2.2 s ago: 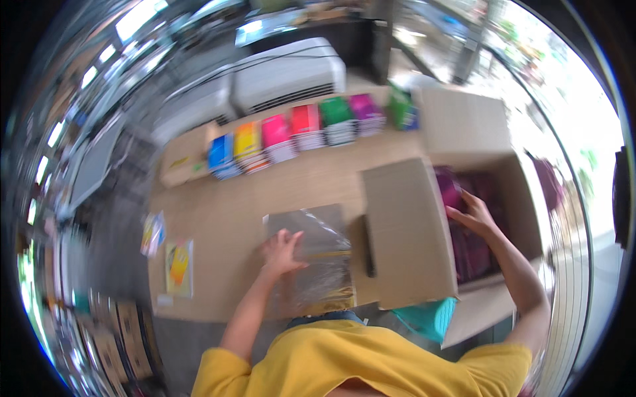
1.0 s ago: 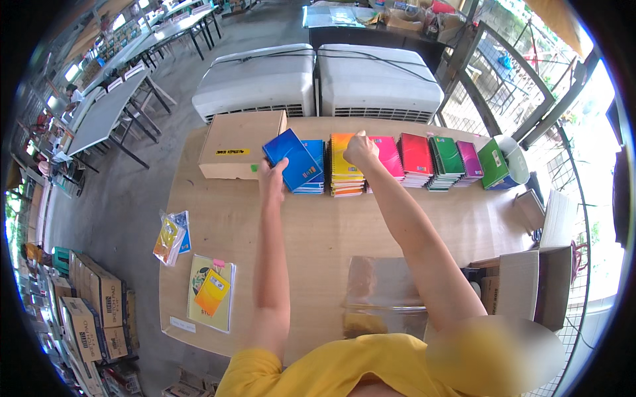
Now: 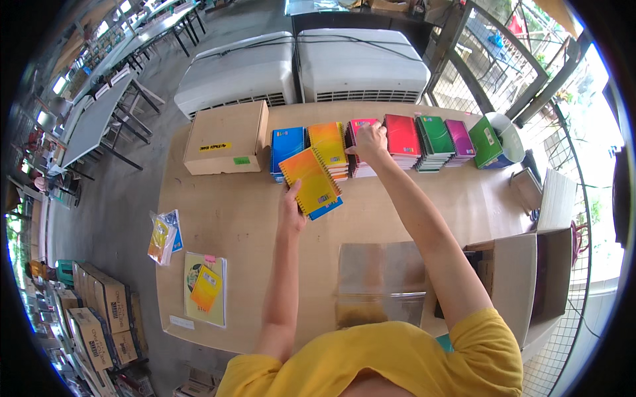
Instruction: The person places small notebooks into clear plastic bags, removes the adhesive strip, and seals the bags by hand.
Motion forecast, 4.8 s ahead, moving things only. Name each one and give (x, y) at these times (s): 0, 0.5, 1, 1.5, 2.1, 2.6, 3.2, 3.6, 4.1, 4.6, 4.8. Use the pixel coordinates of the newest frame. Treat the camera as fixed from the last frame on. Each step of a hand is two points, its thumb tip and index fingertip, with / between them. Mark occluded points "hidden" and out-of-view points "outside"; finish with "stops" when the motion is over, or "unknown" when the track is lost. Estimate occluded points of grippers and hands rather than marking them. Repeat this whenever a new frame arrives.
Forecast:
blue spiral notebook: (322, 205) (335, 220) hidden hidden hidden hidden hidden hidden hidden (411, 322) (405, 292)
yellow spiral notebook: (310, 180) (329, 196) (368, 190) (377, 191) (374, 174) hidden hidden hidden hidden hidden hidden
pink spiral notebook: (364, 139) (335, 167) (350, 202) (358, 198) (373, 227) (372, 250) (365, 186) (363, 192) hidden hidden hidden
red spiral notebook: (401, 135) (401, 135) (401, 134) (393, 147) (356, 198) (358, 209) hidden hidden hidden hidden hidden
green spiral notebook: (435, 135) (435, 135) (435, 135) (435, 135) (434, 132) (386, 215) (373, 219) (367, 227) (398, 303) (392, 307) hidden
purple spiral notebook: (460, 137) (460, 137) (460, 137) (460, 137) (460, 137) (460, 137) (459, 138) (463, 140) (378, 300) (396, 312) (402, 317)
left hand: (297, 180)/(298, 170) (309, 183)/(322, 176) (341, 191)/(343, 185) (337, 181)/(352, 177) (352, 190)/(358, 187) (360, 194)/(374, 194) (367, 207)/(371, 210) (361, 213)/(366, 215) (378, 283)/(385, 272) (388, 342)/(393, 301) (398, 324)/(383, 286)
right hand: (357, 145)/(368, 131) (361, 165)/(341, 160) (405, 135)/(420, 134) (399, 151)/(409, 151) (427, 148)/(430, 141) (404, 203)/(398, 200) (448, 157)/(456, 142) (476, 157)/(476, 143) (403, 268)/(392, 256) (414, 321)/(414, 294) (396, 326)/(417, 288)

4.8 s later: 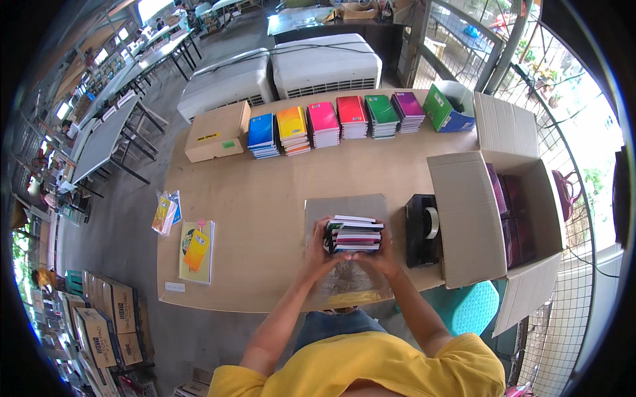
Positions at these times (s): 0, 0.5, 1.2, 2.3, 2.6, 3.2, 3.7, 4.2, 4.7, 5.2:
blue spiral notebook: (354, 222) (343, 238) (345, 244) (347, 251) (347, 251) (347, 249) stops
purple spiral notebook: (355, 247) (340, 257) (342, 262) hidden hidden hidden hidden hidden hidden hidden
left hand: (353, 257)/(333, 220) (343, 268)/(324, 225) (345, 270)/(334, 234) (313, 271)/(299, 224) (314, 271)/(300, 224) (315, 267)/(301, 225) (331, 294)/(329, 292) (335, 290)/(338, 280) (331, 253)/(324, 238) (364, 283)/(363, 257)
right hand: (351, 258)/(367, 221) (341, 269)/(359, 223) (337, 266)/(356, 233) (328, 255)/(336, 231) (328, 255)/(335, 230) (330, 245)/(334, 219) (353, 297)/(359, 287) (366, 286)/(367, 282) (385, 241)/(388, 238) (359, 221)/(363, 220)

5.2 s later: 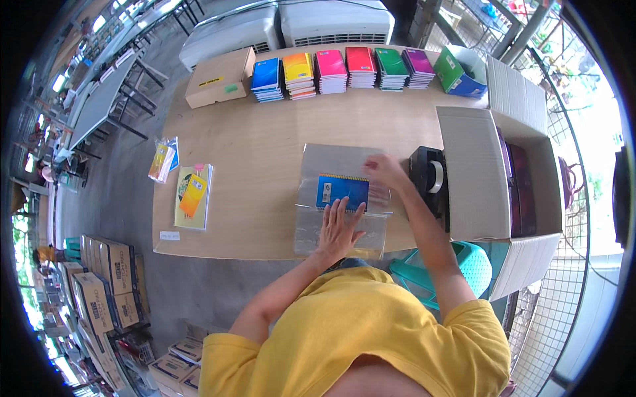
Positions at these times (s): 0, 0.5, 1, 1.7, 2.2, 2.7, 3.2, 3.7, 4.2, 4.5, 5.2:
left hand: (363, 232)/(363, 204) (359, 238)/(361, 210) (358, 237)/(360, 208) (353, 224)/(356, 204) (348, 218)/(342, 195) (333, 238)/(336, 218) (335, 215)/(341, 196) (334, 221)/(357, 200) (332, 221)/(355, 201) (330, 221)/(351, 204) (327, 223)/(337, 201)
right hand: (362, 168)/(365, 167) (338, 166)/(348, 174) (351, 155)/(353, 154) (349, 195)/(344, 194) (346, 200)/(343, 198) (348, 213)/(345, 194) (347, 218)/(355, 201) (433, 206)/(444, 206) (422, 222)/(420, 222) (350, 206)/(365, 162) (393, 195)/(394, 159)

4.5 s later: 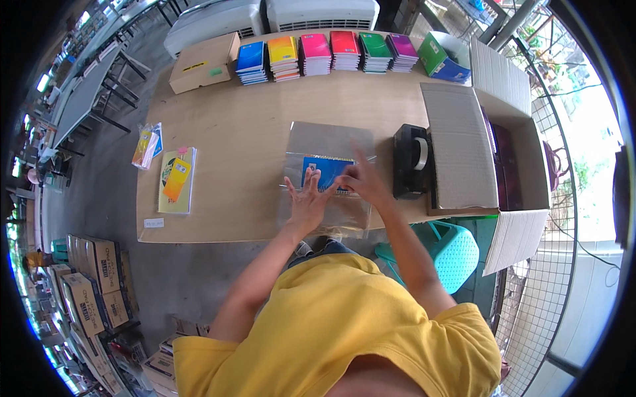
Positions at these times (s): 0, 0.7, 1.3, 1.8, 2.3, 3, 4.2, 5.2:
left hand: (317, 199)/(338, 181) (314, 201)/(323, 178) (331, 205)/(323, 190) (329, 199)/(307, 167) (313, 200)/(319, 177) (295, 197)/(332, 183) (336, 185)/(331, 175) (331, 204)/(340, 184)
right hand: (337, 182)/(352, 139) (379, 173)/(380, 137) (324, 175)/(331, 149) (332, 193)/(344, 161) (367, 164)/(365, 154) (344, 172)/(337, 169) (335, 170)/(346, 131) (333, 171)/(336, 138)

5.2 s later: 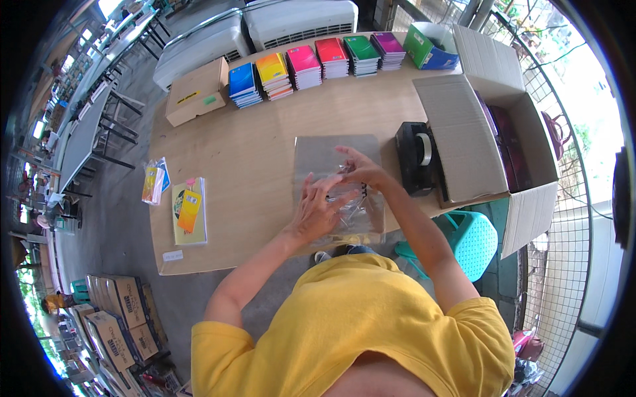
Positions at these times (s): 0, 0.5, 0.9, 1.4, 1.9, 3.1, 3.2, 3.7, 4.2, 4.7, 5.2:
clear plastic wrapping sheet: (344, 194) (343, 193) (345, 193) (345, 188) (343, 186) (349, 192) (349, 191) (347, 192) (347, 191) (348, 179) (339, 190)
left hand: (342, 215)/(348, 193) (351, 223)/(353, 200) (345, 199)/(345, 194) (343, 189)/(341, 187) (342, 193)/(335, 166) (346, 198)/(346, 194) (345, 196)/(345, 193) (347, 198)/(345, 181) (344, 206)/(351, 170) (336, 208)/(311, 176) (317, 204)/(328, 182)
right hand: (339, 181)/(336, 148) (339, 183)/(334, 149) (339, 182)/(333, 150) (352, 189)/(356, 144) (349, 192)/(355, 153) (417, 201)/(414, 201) (398, 203)/(396, 200) (356, 198)/(390, 172) (358, 199)/(387, 177) (350, 206)/(355, 177) (363, 191)/(358, 175)

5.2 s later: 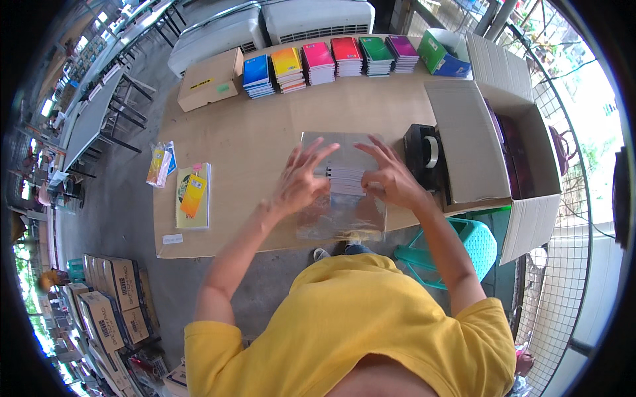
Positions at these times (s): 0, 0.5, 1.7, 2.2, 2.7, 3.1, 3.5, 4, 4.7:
left hand: (323, 195)/(336, 174) (350, 208)/(339, 170) (344, 210)/(340, 193) (322, 226)/(349, 196) (322, 225)/(344, 201) (341, 215)/(347, 198) (343, 200)/(342, 187) (347, 191)/(337, 183) (339, 188)/(339, 182)
right hand: (369, 187)/(366, 169) (346, 213)/(352, 169) (363, 178)/(365, 159) (372, 181)/(368, 178) (348, 186)/(346, 185) (344, 190)/(336, 178) (344, 185)/(343, 146) (344, 175)/(342, 165) (413, 178)/(419, 168)

